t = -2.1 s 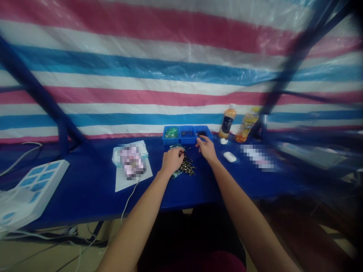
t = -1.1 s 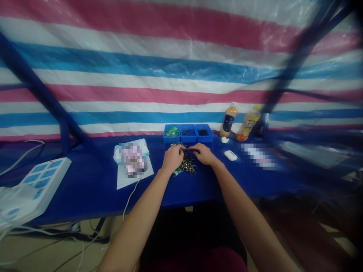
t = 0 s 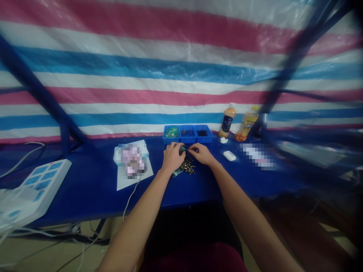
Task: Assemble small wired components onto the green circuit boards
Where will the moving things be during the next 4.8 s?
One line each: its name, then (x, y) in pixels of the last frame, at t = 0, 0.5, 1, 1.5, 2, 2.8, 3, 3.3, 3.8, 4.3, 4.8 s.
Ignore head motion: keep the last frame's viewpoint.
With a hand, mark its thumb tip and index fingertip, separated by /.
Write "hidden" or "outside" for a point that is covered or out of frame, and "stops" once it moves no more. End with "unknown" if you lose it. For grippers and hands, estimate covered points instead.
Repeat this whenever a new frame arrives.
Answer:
right hand: (190, 151)/(189, 151) (188, 150)/(188, 151) (189, 150)/(188, 151) (194, 141)/(193, 142) (190, 150)/(188, 144) (187, 149)/(187, 150) (189, 149)/(187, 150) (190, 151)/(187, 151) (191, 146)/(189, 146) (188, 147)/(187, 145) (195, 141)/(197, 148)

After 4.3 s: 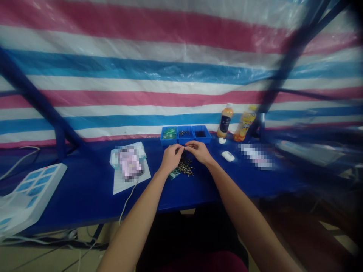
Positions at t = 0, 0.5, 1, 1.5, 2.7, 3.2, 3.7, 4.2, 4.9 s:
right hand: (186, 149)/(185, 147) (193, 142)/(195, 149) (193, 146)/(193, 143) (191, 152)/(191, 151) (196, 147)/(195, 148) (193, 146)/(194, 146) (190, 147)/(190, 147) (195, 143)/(194, 139) (195, 143)/(195, 140)

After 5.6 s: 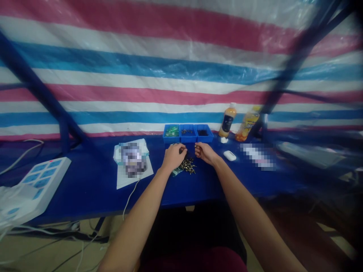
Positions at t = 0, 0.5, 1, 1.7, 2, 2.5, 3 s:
left hand: (186, 150)/(186, 149) (179, 148)/(180, 147) (178, 149)/(177, 148) (180, 150)/(179, 149) (181, 150)/(180, 149) (182, 149)/(181, 148) (188, 147)/(189, 146)
right hand: (194, 143)/(199, 148) (193, 141)/(192, 140) (192, 147)/(190, 146) (198, 145)/(201, 145) (200, 145)/(201, 146) (199, 146)/(199, 146) (189, 147)/(189, 146)

